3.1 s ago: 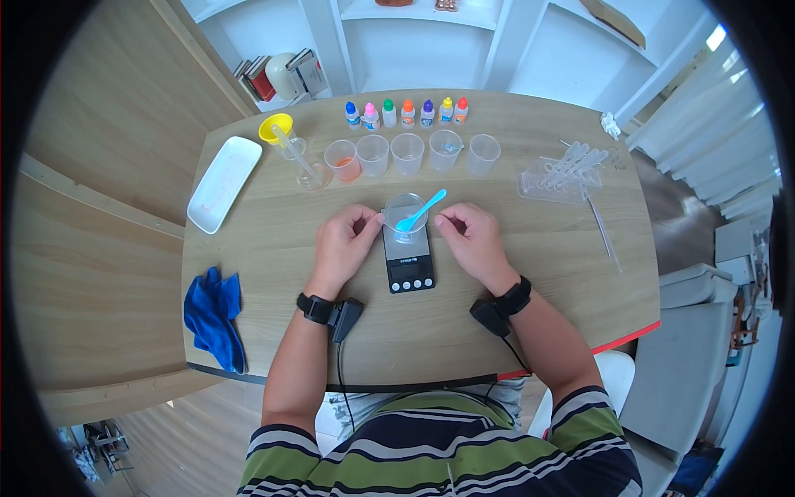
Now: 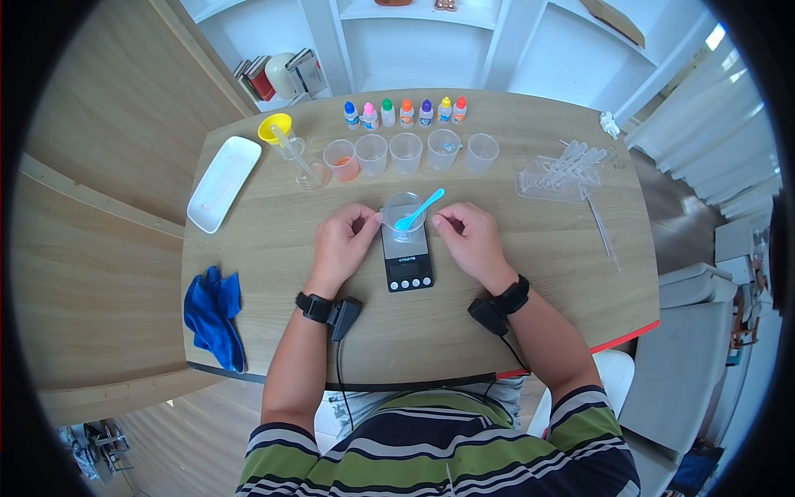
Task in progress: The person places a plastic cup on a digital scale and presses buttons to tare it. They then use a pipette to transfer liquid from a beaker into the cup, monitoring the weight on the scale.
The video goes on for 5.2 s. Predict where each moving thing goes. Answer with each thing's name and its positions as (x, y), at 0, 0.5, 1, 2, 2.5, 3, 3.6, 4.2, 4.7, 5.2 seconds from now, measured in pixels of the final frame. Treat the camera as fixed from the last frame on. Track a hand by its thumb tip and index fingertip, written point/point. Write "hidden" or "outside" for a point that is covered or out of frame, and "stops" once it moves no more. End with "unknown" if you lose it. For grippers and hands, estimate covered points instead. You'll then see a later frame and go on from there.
clear beaker with blue spoon: (404, 217) (404, 217) (404, 217) (404, 217) (404, 217) (404, 217) (404, 217) (399, 213) (248, 205) (257, 212)

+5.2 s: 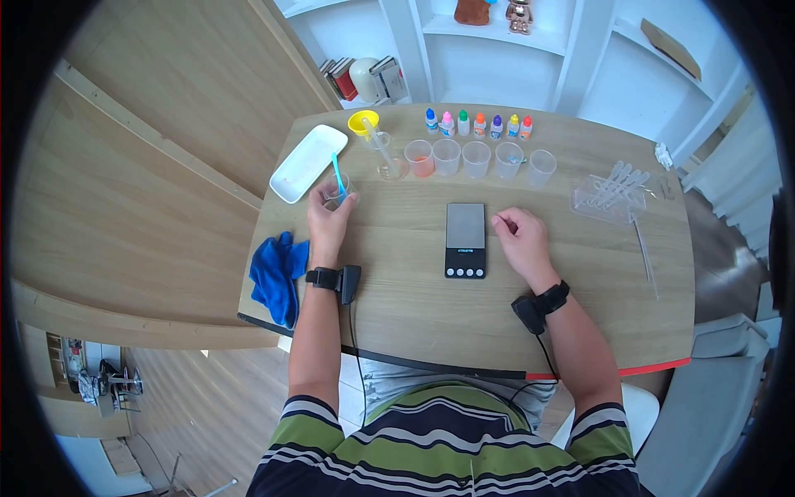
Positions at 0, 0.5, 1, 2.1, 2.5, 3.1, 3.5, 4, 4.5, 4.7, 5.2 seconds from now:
left hand: (354, 195)/(331, 185) (345, 205)/(339, 203) (443, 196)/(442, 200) (444, 205)/(444, 208) stops
right hand: (494, 219)/(498, 220) (494, 220)/(498, 222) (493, 220)/(497, 222) (493, 221)/(496, 221) (493, 222)/(497, 222) (493, 222)/(497, 222) (493, 223)/(497, 222) (508, 212)/(510, 214) (542, 194)/(576, 183) (535, 189)/(577, 178) (529, 178)/(564, 170)

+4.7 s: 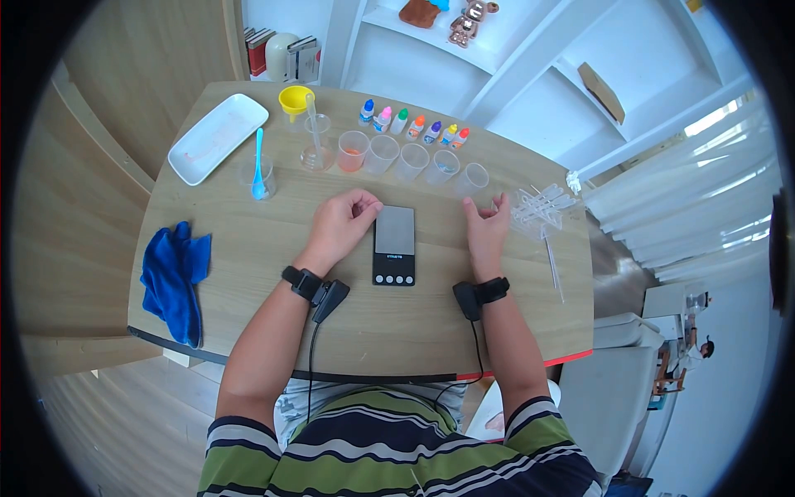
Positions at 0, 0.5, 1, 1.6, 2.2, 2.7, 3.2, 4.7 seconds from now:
translucent plastic cup: (472, 180) (472, 180) (472, 180) (472, 180) (469, 179) (404, 208) (393, 217) (400, 220)
left hand: (378, 206)/(373, 206) (378, 206)/(373, 208) (377, 205)/(374, 206) (469, 199)/(481, 164) (464, 192)/(468, 159) (404, 226)/(411, 184) (395, 237)/(397, 201) (368, 198)/(370, 207)
right hand: (464, 198)/(502, 193) (458, 187)/(489, 184) (454, 204)/(473, 204) (433, 231)/(435, 238) (432, 234)/(433, 240) (432, 232)/(431, 238) (429, 233)/(430, 238) (423, 236)/(425, 241)

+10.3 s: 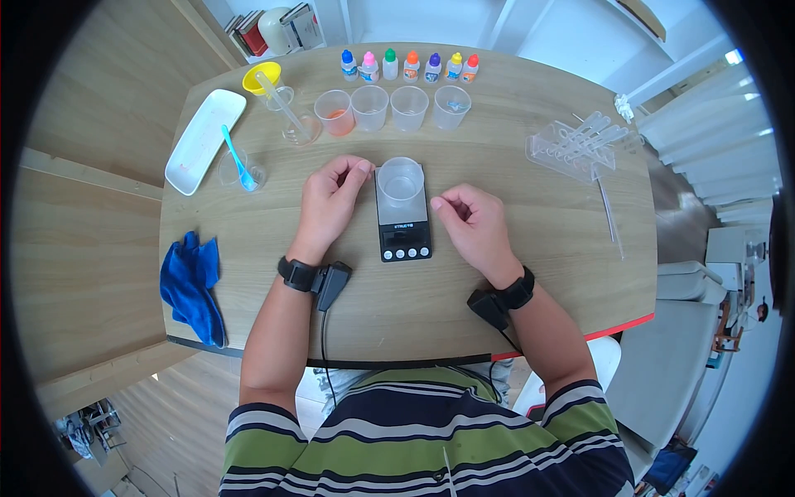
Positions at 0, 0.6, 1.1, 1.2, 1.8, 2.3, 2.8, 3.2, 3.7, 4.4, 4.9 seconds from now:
translucent plastic cup: (401, 183) (401, 183) (401, 183) (401, 183) (399, 182) (493, 127) (493, 111) stops
translucent plastic cup: (451, 107) (451, 107) (451, 107) (451, 107) (451, 107) hidden hidden hidden (453, 109) (430, 157) (401, 189)
left hand: (364, 165)/(370, 170) (365, 165)/(369, 170) (361, 166)/(364, 158) (375, 182)/(363, 151) (403, 210)/(397, 153) (494, 149)/(496, 105) (497, 126)/(489, 90) (495, 128)/(485, 89) (449, 124)/(443, 77) (420, 179)/(424, 125) (391, 209)/(393, 159)

